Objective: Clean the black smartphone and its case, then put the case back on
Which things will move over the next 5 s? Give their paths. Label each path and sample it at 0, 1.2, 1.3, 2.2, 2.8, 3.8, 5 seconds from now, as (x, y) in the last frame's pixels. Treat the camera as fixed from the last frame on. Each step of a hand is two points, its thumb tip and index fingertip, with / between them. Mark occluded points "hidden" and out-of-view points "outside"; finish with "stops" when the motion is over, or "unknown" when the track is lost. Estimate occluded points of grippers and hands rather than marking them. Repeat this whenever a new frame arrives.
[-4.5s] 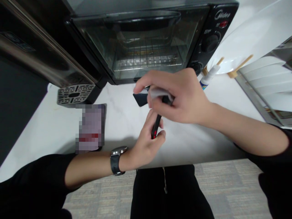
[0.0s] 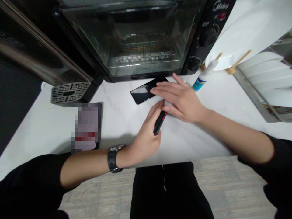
black phone case: (163, 115) (167, 110) (173, 102) (174, 97) (174, 94) (166, 109) (177, 97)
white cleaning wipe: (167, 103) (160, 100) (160, 118) (161, 111) (169, 104) (165, 95) (164, 112)
left hand: (161, 127)/(170, 101) (164, 133)/(169, 106) (166, 137)/(167, 109) unknown
right hand: (160, 111)/(150, 93) (154, 149)/(138, 118) (152, 177)/(127, 147) (150, 164)/(133, 131) (152, 161)/(132, 129) (154, 138)/(141, 110) (154, 160)/(131, 145)

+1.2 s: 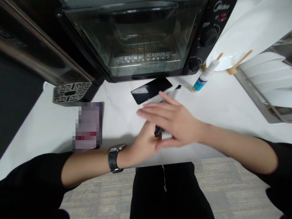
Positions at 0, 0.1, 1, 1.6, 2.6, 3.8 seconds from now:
black phone case: (168, 109) (174, 102) (174, 97) (175, 94) (166, 109) (177, 97)
white cleaning wipe: (161, 100) (161, 118) (162, 111) (170, 104) (166, 95) (164, 112)
right hand: (155, 148)/(139, 118) (152, 177)/(128, 147) (151, 164)/(133, 130) (152, 161)/(133, 129) (154, 138)/(142, 110) (154, 159)/(131, 144)

